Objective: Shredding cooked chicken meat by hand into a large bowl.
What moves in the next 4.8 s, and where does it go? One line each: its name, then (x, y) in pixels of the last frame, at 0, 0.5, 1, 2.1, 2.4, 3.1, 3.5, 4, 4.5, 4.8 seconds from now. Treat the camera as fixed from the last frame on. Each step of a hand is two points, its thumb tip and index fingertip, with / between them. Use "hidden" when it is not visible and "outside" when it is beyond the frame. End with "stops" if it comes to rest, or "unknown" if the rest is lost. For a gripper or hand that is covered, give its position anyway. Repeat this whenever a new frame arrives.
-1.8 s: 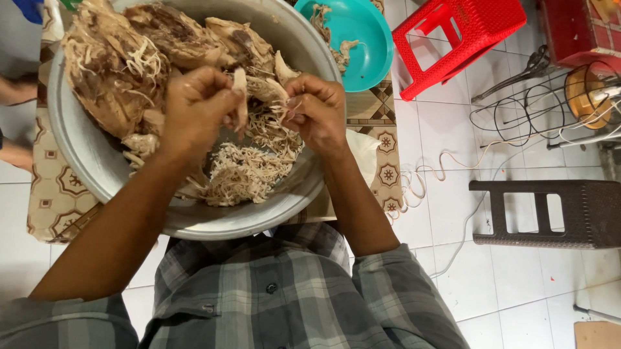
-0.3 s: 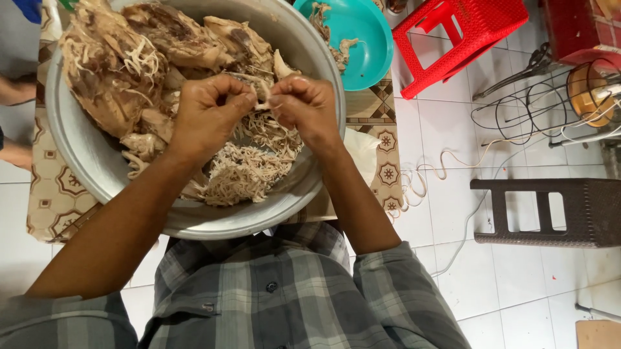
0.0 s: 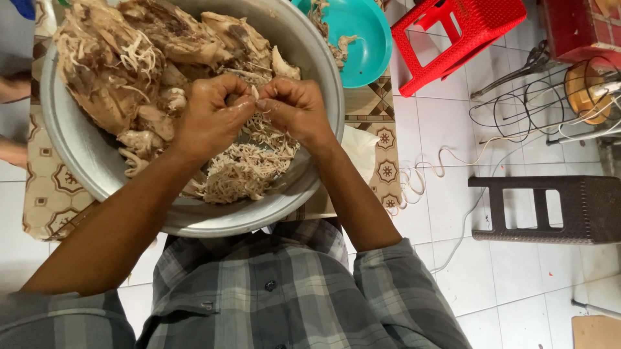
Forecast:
pale strip of cooked chicken: (255, 94) (248, 87) (254, 90) (280, 79) (262, 90) (265, 90) (250, 77) (264, 92) (247, 66) (261, 79)
left hand: (255, 100)/(255, 104) (239, 101)/(250, 89) (255, 104)/(249, 94) (232, 28)/(234, 48) (264, 78)/(261, 79) (261, 95)/(262, 86) (248, 77)/(247, 71) (266, 93)/(265, 82) (245, 63)/(255, 54) (245, 75)/(262, 68)
right hand: (260, 105)/(262, 105) (272, 100)/(275, 91) (255, 111)/(256, 110) (282, 78)/(286, 82) (267, 92)/(266, 85) (280, 94)/(275, 100) (283, 87)/(281, 91) (281, 96)/(277, 101) (284, 89)/(285, 102) (278, 98)/(272, 96)

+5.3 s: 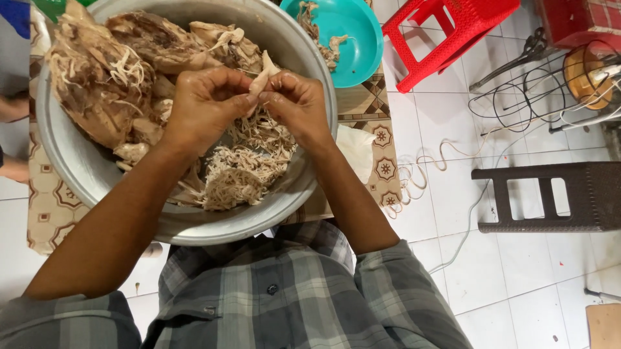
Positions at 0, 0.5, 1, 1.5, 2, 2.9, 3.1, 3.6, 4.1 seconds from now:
pale strip of cooked chicken: (259, 86) (255, 98) (256, 100) (255, 94) (239, 95) (253, 97) (256, 92) (247, 89) (259, 100)
left hand: (259, 101)/(257, 89) (250, 102)/(250, 103) (233, 84)/(244, 72) (254, 95)/(250, 104) (235, 90)/(233, 98) (246, 91)/(244, 95) (255, 98)/(250, 98) (242, 87)/(241, 96) (257, 106)/(257, 110)
right hand: (258, 93)/(264, 101) (259, 103)/(261, 107) (262, 99)/(260, 99) (255, 105)/(258, 111) (267, 104)/(269, 106) stops

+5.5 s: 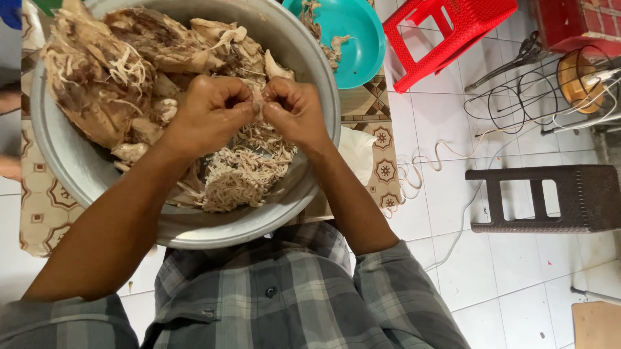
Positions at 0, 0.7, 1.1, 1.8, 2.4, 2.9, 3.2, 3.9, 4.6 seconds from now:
left hand: (253, 112)/(254, 115) (254, 108)/(253, 110) (255, 108)/(255, 109) (258, 101)/(258, 102) (248, 94)/(248, 103) (248, 98)/(250, 105) (253, 103)/(256, 110) (253, 108)/(257, 113) (256, 111)/(259, 114)
right hand: (264, 105)/(262, 108) (258, 112)/(254, 111) (264, 105)/(262, 109) (267, 90)/(265, 91) (261, 96)/(261, 94) (264, 100)/(263, 98) (268, 102)/(264, 103) (268, 105)/(267, 105) (263, 107)/(262, 109)

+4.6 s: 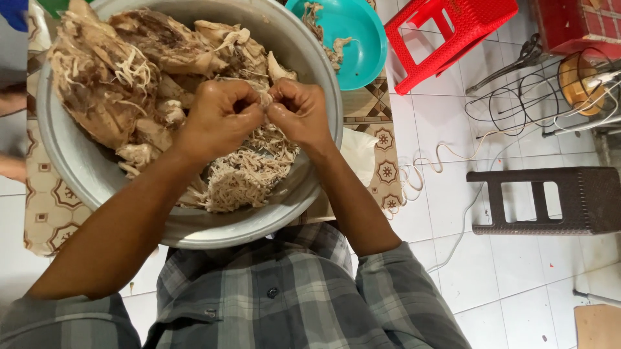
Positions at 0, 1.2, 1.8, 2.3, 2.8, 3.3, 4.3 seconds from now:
pale strip of cooked chicken: (265, 101) (262, 88) (263, 88) (262, 97) (240, 128) (267, 82) (246, 89)
left hand: (258, 112)/(262, 115) (248, 94)/(255, 101) (253, 92)/(254, 101) (235, 102)/(240, 114) (229, 141)/(238, 117) (263, 94)/(262, 87) (253, 92)/(248, 94)
right hand: (266, 109)/(264, 110) (272, 95)/(270, 90) (271, 91)/(269, 86) (287, 95)/(282, 97) (281, 136)/(276, 139) (266, 98)/(269, 97) (253, 100)/(250, 94)

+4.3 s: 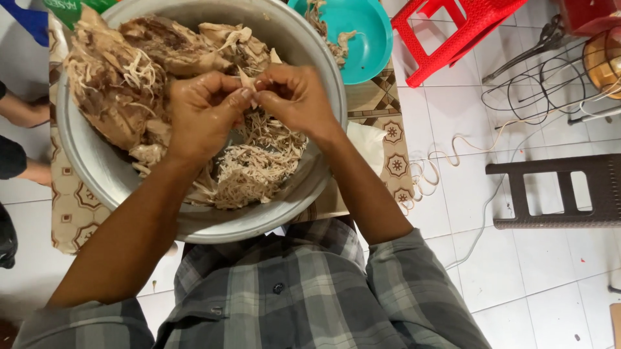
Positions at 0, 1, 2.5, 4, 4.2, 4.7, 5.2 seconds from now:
pale strip of cooked chicken: (247, 86) (253, 98) (260, 103) (257, 104) (256, 96) (250, 100) (256, 98)
left hand: (254, 88)/(250, 90) (251, 96)/(247, 106) (262, 106)/(261, 115) (254, 103)/(253, 111) (247, 98)/(245, 106) (252, 104)/(251, 110) (248, 101)/(250, 107)
right hand: (255, 96)/(251, 91) (266, 98)/(265, 98) (265, 105)/(267, 109) (258, 106)/(260, 108) (266, 98)/(268, 97) (253, 108)/(256, 111) (266, 100)/(269, 99)

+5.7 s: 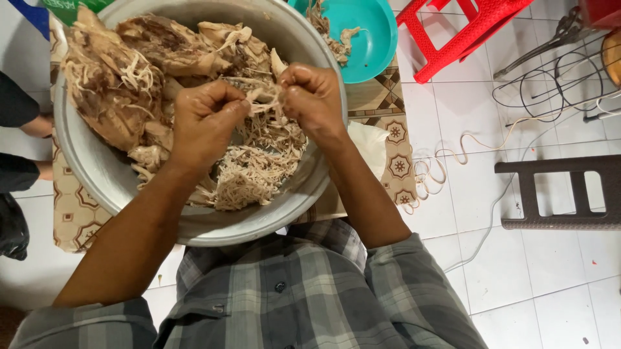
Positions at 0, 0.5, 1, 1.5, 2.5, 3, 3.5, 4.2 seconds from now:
pale strip of cooked chicken: (263, 101) (260, 99) (256, 97) (255, 90) hidden hidden hidden hidden
pointed chunk of cooked chicken: (278, 64) (278, 64) (278, 64) (278, 64) (278, 64) (277, 67) (268, 70) (251, 78)
left hand: (250, 102)/(248, 110) (254, 110)/(259, 117) (245, 93)/(245, 105) (259, 92)/(252, 105) (232, 156)/(241, 155) (251, 144)/(245, 147) (250, 145)/(245, 151) (234, 76)/(242, 93)
right hand: (284, 91)/(280, 97) (260, 102)/(262, 108) (271, 86)/(271, 90) (260, 92)/(263, 103) (297, 126)/(296, 130) (289, 107)/(284, 91) (271, 57)/(265, 39) (258, 77)/(253, 64)

